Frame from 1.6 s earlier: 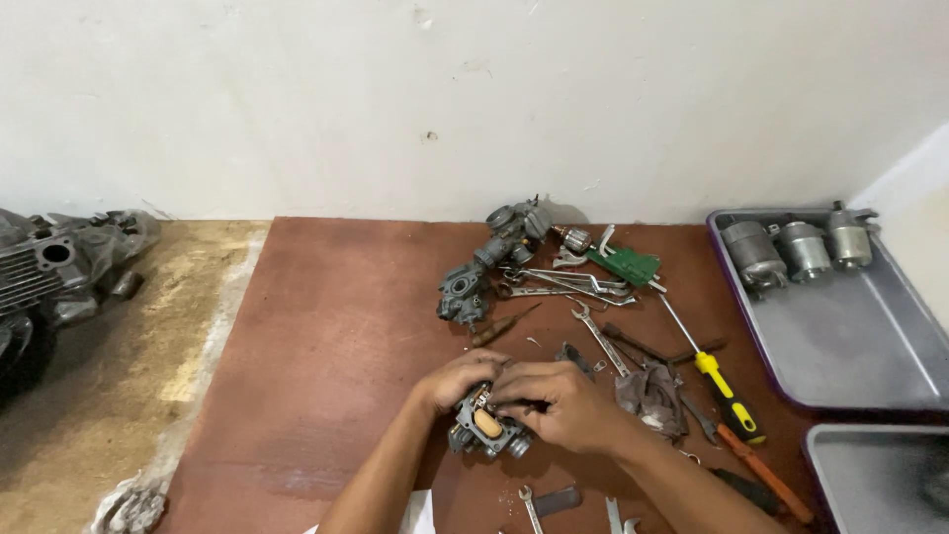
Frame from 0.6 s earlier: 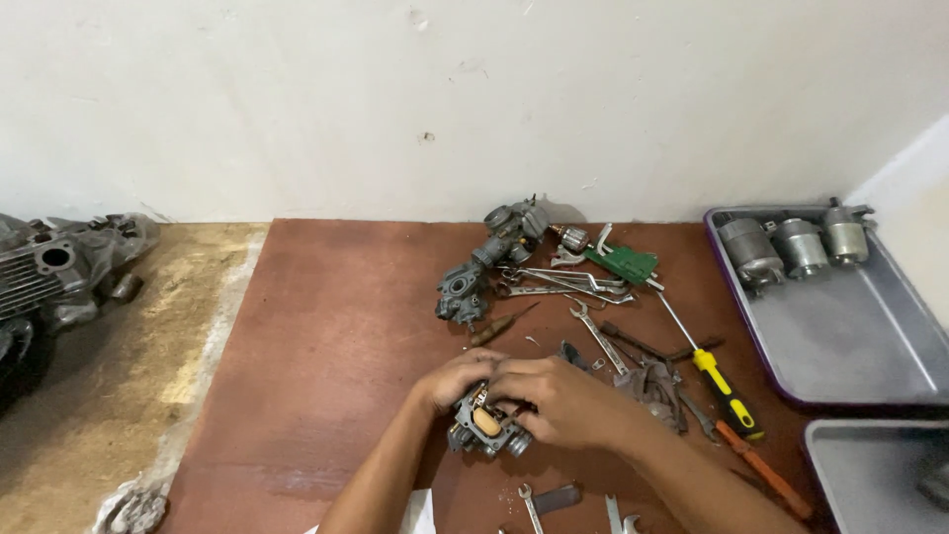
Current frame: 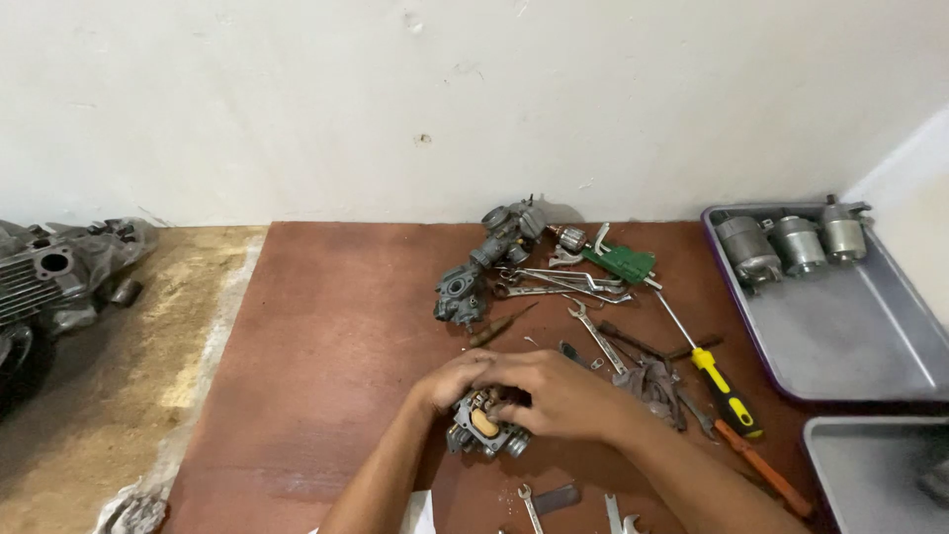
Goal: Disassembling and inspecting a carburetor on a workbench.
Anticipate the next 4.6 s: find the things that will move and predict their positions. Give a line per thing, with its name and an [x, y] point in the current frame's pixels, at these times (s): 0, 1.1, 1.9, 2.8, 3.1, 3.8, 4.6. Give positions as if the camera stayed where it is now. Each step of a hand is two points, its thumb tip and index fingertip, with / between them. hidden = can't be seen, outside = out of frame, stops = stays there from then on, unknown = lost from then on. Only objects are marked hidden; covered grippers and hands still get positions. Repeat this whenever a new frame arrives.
small clear screwdriver with red cap: hidden hidden hidden [586, 341] [581, 332] [571, 311] [571, 305]
left hand: [492, 374]/[496, 386] [492, 373]/[500, 386] [494, 376]/[505, 386] [492, 374]/[502, 380] [494, 374]/[504, 383] [511, 372]/[514, 364] [500, 376]/[511, 375]
right hand: [502, 417]/[479, 392] [502, 415]/[480, 392] [495, 414]/[492, 406] [525, 392]/[504, 385] [520, 395]/[508, 384] [514, 375]/[507, 376] [502, 379]/[499, 368]

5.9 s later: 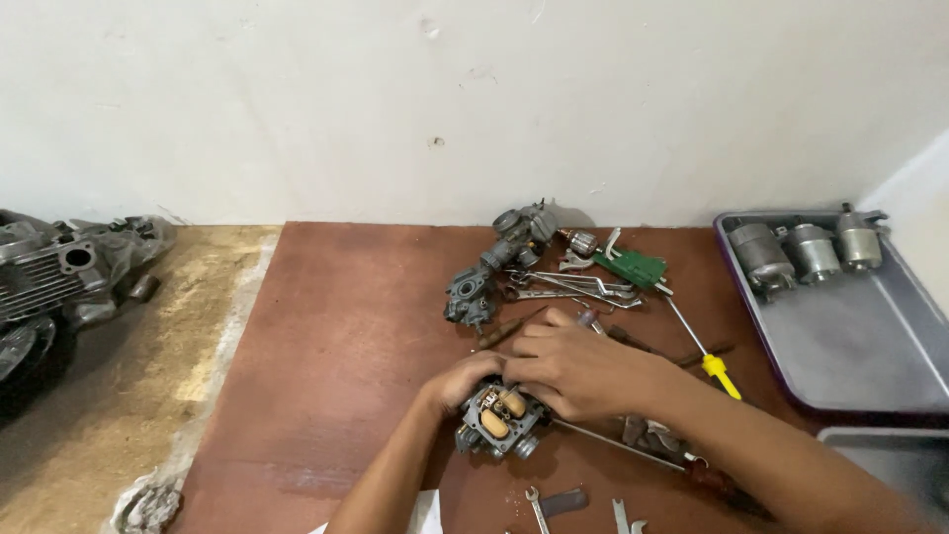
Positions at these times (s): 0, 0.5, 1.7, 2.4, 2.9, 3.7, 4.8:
small clear screwdriver with red cap: [586, 320] [533, 309] hidden hidden hidden hidden hidden
left hand: [499, 386]/[506, 381] [501, 383]/[508, 382] [499, 354]/[514, 356] [492, 351]/[511, 359] [499, 340]/[513, 379] stops
right hand: [526, 384]/[524, 381] [522, 369]/[508, 381] [482, 405]/[505, 385] [489, 401]/[513, 401] [543, 384]/[539, 384] [529, 423]/[524, 411] [515, 427]/[520, 415]

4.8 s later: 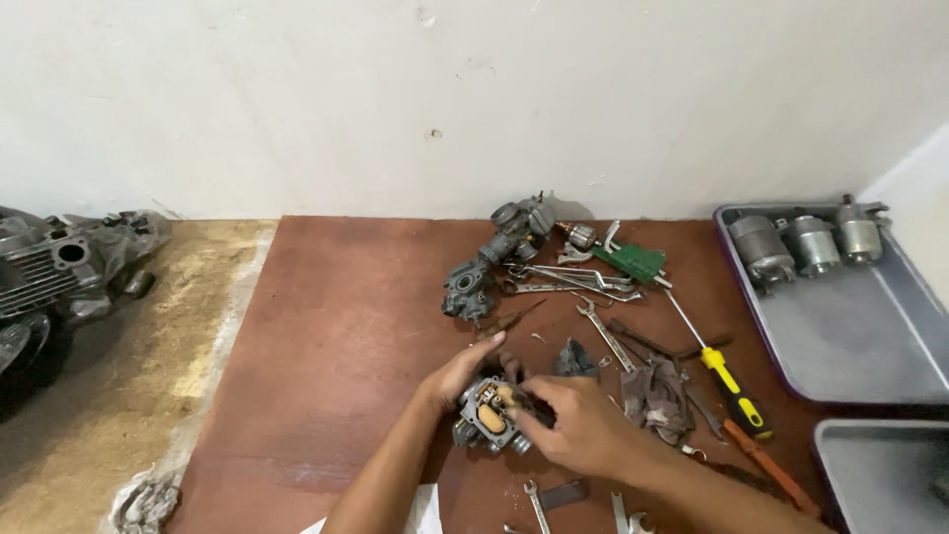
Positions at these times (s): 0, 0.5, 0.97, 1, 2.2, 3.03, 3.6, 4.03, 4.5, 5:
left hand: [498, 335]/[512, 371] [493, 333]/[514, 381] [474, 318]/[493, 373] [471, 316]/[494, 370] [508, 368]/[503, 378] [505, 362]/[510, 377] [515, 356]/[496, 375] stops
right hand: [516, 420]/[521, 408] [515, 447]/[531, 421] [536, 450]/[528, 421] [537, 449]/[528, 423] [550, 412]/[531, 400] [561, 431]/[533, 389] [513, 443]/[524, 395] [515, 434]/[525, 394] [507, 446]/[533, 414] [547, 446]/[549, 420]

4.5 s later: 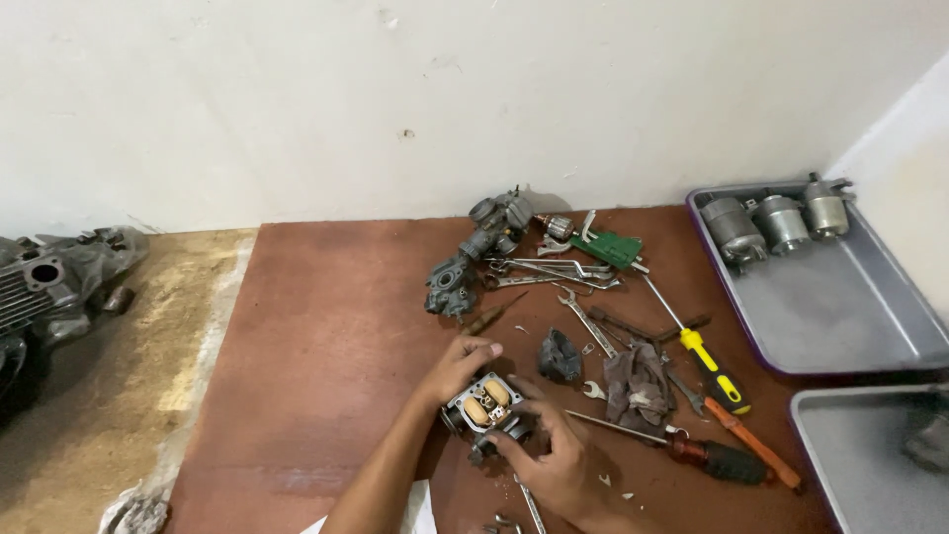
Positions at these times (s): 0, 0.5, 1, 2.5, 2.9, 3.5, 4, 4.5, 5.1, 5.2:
small clear screwdriver with red cap: hidden hidden hidden [573, 330] [567, 327] [490, 335] [544, 306] hidden hidden hidden
right hand: [492, 441]/[516, 406] [529, 437]/[531, 411] [538, 394]/[524, 374] [514, 390]/[504, 382] [513, 397]/[507, 392] [489, 410]/[488, 400] [499, 370]/[495, 368] [529, 397]/[534, 398] [541, 356]/[517, 355] [547, 350]/[524, 349]

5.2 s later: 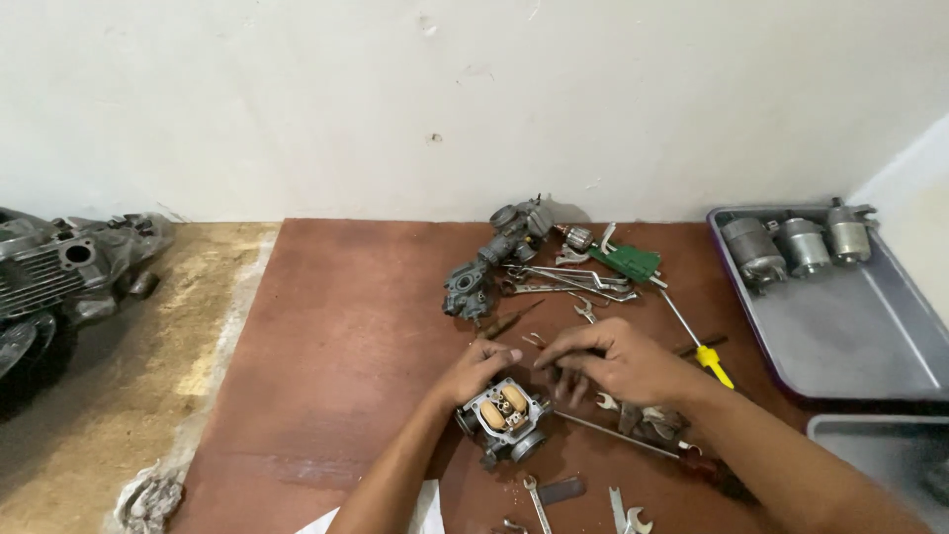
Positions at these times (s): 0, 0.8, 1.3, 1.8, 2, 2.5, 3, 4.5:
small clear screwdriver with red cap: hidden [536, 329] [520, 356] [503, 368] [501, 370] [502, 373] [497, 366] [508, 370]
left hand: [518, 355]/[504, 377] [521, 356]/[504, 380] [508, 365]/[505, 381] [503, 365]/[505, 378] [504, 370]/[505, 382] [502, 368]/[502, 385] [515, 364]/[527, 370] [510, 363]/[516, 372]
right hand: [565, 357]/[542, 354] [532, 362]/[529, 358] [517, 390]/[515, 367] [506, 397]/[500, 364] [509, 398]/[494, 363] [507, 397]/[495, 374] [499, 401]/[503, 315] [493, 400]/[503, 333]

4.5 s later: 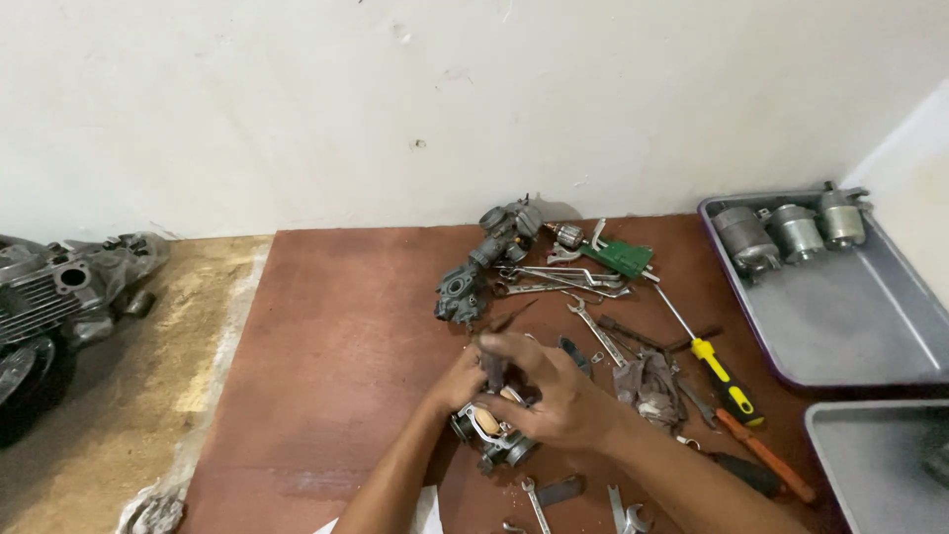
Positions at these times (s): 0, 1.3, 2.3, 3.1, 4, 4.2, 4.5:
left hand: [504, 362]/[511, 371] [501, 370]/[506, 353] [496, 397]/[493, 382] [496, 456]/[490, 445] [519, 377]/[506, 377] [529, 380]/[514, 382] [512, 380]/[510, 381]
right hand: [482, 403]/[485, 337] [487, 399]/[467, 330] [499, 397]/[472, 354] [489, 403]/[471, 360] [500, 393]/[487, 355] [495, 405]/[494, 378] [492, 412]/[499, 394]

